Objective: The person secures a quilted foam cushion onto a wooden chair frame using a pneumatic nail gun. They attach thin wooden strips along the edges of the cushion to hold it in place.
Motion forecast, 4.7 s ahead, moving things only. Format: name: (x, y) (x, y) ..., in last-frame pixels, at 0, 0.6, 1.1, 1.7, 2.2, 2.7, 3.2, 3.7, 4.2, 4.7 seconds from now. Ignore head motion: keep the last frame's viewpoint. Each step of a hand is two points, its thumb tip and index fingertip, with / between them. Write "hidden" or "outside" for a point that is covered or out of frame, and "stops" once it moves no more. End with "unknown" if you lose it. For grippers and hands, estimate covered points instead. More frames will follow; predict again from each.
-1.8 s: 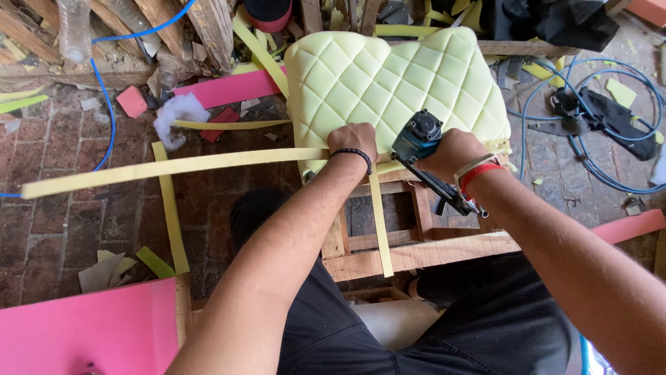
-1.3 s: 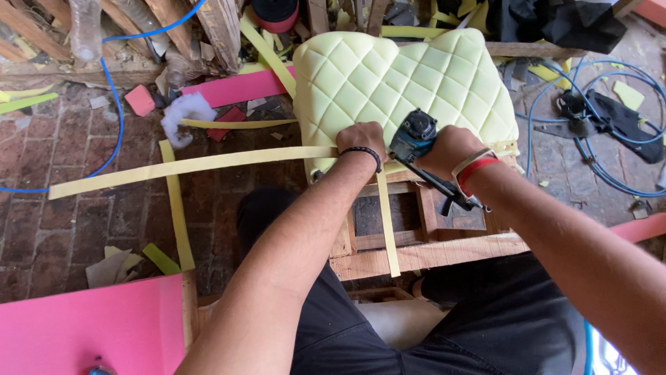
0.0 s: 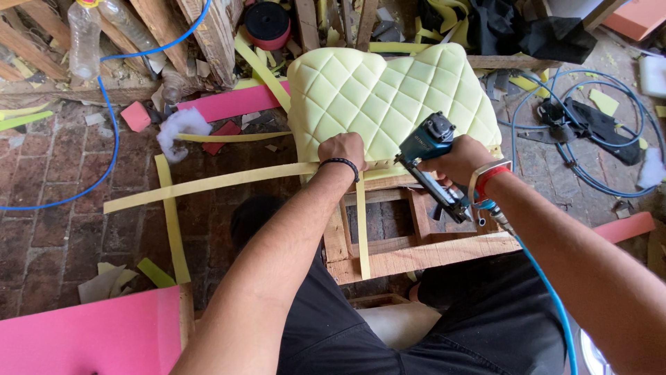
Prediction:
blue pneumatic nail gun: (432, 161) (404, 162) (436, 168) (414, 163) (433, 165) (422, 175) (442, 167) (423, 168) (435, 171) (434, 171)
long thin yellow strip: (271, 172) (260, 174) (253, 174) stops
right hand: (421, 170)/(434, 173) (405, 170)/(421, 175) (426, 174)/(431, 176) (408, 169)/(416, 178) (422, 171)/(428, 175) (411, 178)/(415, 181) (427, 166)/(432, 170) (414, 170)/(420, 177) (424, 173)/(430, 179) (422, 174)/(430, 182)

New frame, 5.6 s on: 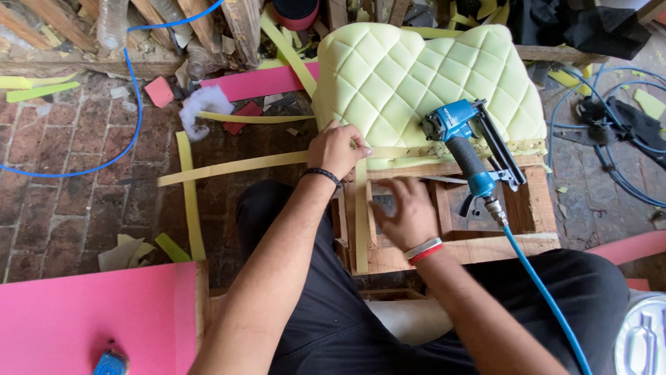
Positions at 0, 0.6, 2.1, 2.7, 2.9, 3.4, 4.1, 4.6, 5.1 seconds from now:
blue pneumatic nail gun: (470, 144) (470, 144) (470, 144) (464, 134) (460, 128) (458, 155) (422, 146) (415, 150) (411, 149)
short thin yellow strip: (361, 214) (384, 211) (373, 212) stops
left hand: (369, 151)/(358, 149) (361, 149)/(362, 150) (370, 154)/(365, 154) (369, 154)/(362, 152) (371, 152)/(365, 146) (373, 158)/(377, 155) (372, 131)/(375, 144) (374, 141)/(372, 151) (361, 141)/(365, 135)
right hand: (374, 201)/(385, 178) (380, 204)/(389, 184) (380, 279)/(376, 230) (433, 172)/(450, 150) (437, 156)/(472, 125) (455, 161)/(465, 160) (426, 156)/(438, 163) (418, 159)/(430, 167) (409, 160)/(419, 169)

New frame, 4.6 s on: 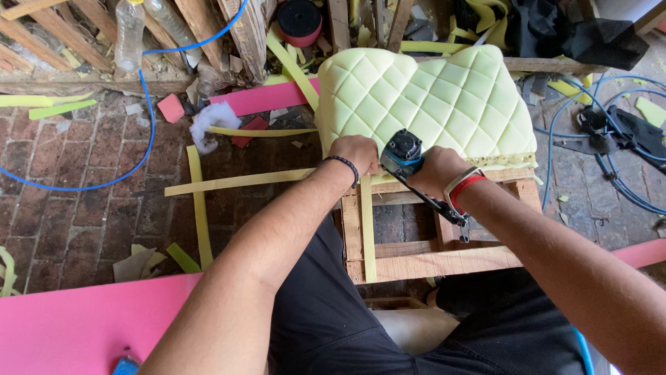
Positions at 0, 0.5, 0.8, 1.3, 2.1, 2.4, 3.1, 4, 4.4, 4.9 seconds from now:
blue pneumatic nail gun: (410, 169) (406, 169) (400, 167) (418, 174) (411, 175) (457, 166) (437, 166) (420, 175) (476, 180) (450, 171)
left hand: (371, 161)/(369, 171) (359, 160)/(363, 155) (360, 162)/(363, 158) (360, 162)/(361, 160) (359, 164)/(361, 159) (361, 159)/(362, 158) (361, 151)/(362, 163) (360, 165)/(360, 161) (365, 154)/(365, 153) (367, 153)/(364, 158)
right hand: (412, 180)/(423, 187) (403, 180)/(413, 189) (401, 180)/(411, 188) (416, 184)/(426, 193) (407, 186)/(415, 191) (446, 176)/(454, 182) (433, 179)/(440, 186) (421, 187)/(428, 194) (465, 186)/(473, 192) (445, 179)/(452, 186)

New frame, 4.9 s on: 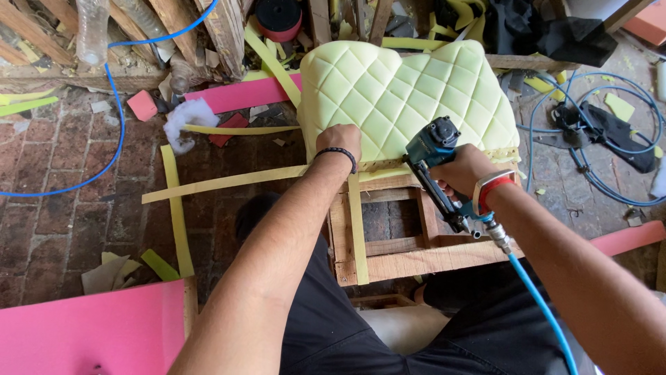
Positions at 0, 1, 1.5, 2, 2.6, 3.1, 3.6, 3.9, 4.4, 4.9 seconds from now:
blue pneumatic nail gun: (437, 167) (436, 173) (466, 124) (452, 146) (452, 146) (452, 146) (452, 146) (452, 146) (452, 146) (442, 134)
long thin yellow strip: (264, 175) (266, 176) (264, 176) (257, 180) (235, 186) (232, 186) (233, 186) (234, 184) (233, 185) (250, 182)
short thin yellow strip: (357, 227) (357, 228) (359, 227) (358, 227) (342, 225) (341, 232) stops
left hand: (352, 150)/(350, 154) (351, 153)/(349, 150) (355, 147)/(359, 152) (356, 156)/(352, 158) (325, 170)/(324, 167) (326, 171)/(325, 168) (333, 178)/(326, 173) (335, 176)/(329, 173) (335, 175)/(329, 173) (333, 173)/(319, 159)
right hand: (433, 175)/(440, 182) (433, 183)/(442, 190) (466, 153)/(475, 133) (376, 203)/(394, 172) (335, 231)/(345, 201) (343, 223)/(339, 200) (338, 223)/(336, 203) (339, 235)/(337, 214) (343, 301)/(330, 253) (417, 160)/(442, 131)

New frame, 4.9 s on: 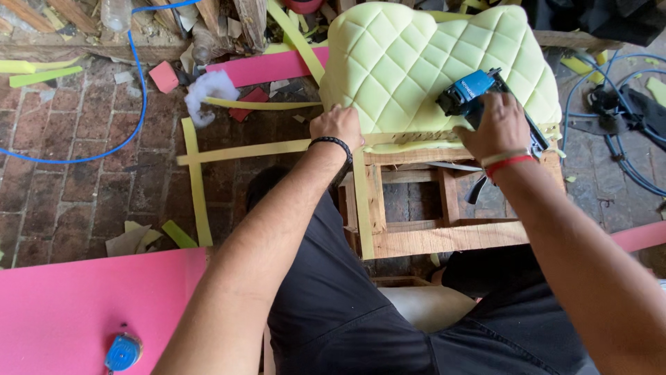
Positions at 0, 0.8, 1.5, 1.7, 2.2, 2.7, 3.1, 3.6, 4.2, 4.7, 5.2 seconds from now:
blue pneumatic nail gun: (481, 104) (425, 143) (411, 137) (411, 143) (399, 136) (387, 133) (381, 133) (416, 144) (395, 137) (419, 145) (402, 142)
long thin yellow strip: (277, 148) (261, 143) (265, 146) (268, 154) (262, 149) (263, 155) (257, 153) (265, 151) stops
short thin yellow strip: (363, 204) (359, 202) (360, 200) (362, 200) (362, 200) (355, 197) (348, 200) (339, 173) (344, 165) (343, 166) (348, 164)
left hand: (363, 141)/(348, 127) (362, 119)/(343, 103) (358, 133)/(345, 108) (350, 142)/(340, 133) (348, 141)/(341, 137) (336, 140)/(331, 136) (335, 137)/(333, 131) (349, 113)/(348, 110) (350, 96)/(350, 96) (349, 96)/(348, 96) (355, 94)/(355, 94)
right hand: (453, 130)/(483, 99) (414, 152)/(425, 156) (408, 150)/(418, 157) (406, 155)/(415, 161) (398, 150)/(411, 153) (386, 149)/(400, 141) (386, 147)/(397, 144) (409, 157)/(419, 159) (394, 151)/(408, 153) (402, 158)/(413, 162) (402, 154)/(420, 155)

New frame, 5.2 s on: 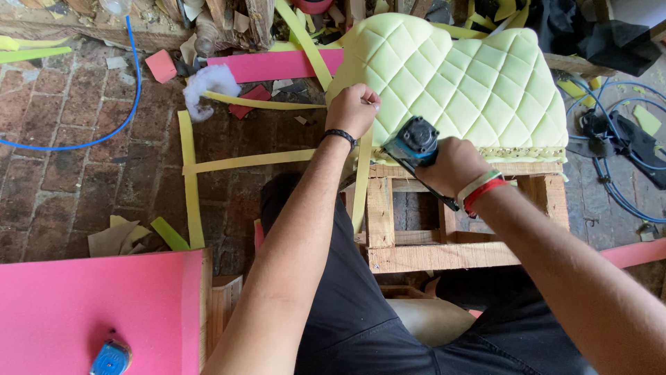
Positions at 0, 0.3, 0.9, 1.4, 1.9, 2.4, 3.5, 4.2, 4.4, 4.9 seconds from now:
blue pneumatic nail gun: (418, 156) (430, 153) (443, 159) (436, 160) (442, 158) (438, 170) (438, 165) (460, 170) (456, 171) (453, 165)
right hand: (421, 170)/(438, 172) (424, 167)/(432, 172) (438, 173)/(447, 178) (433, 174)/(442, 177) (433, 172)/(441, 175) (432, 181)/(440, 184) (434, 179)/(445, 184) (446, 176)/(452, 182) (440, 179)/(447, 185) (444, 174)/(451, 180)

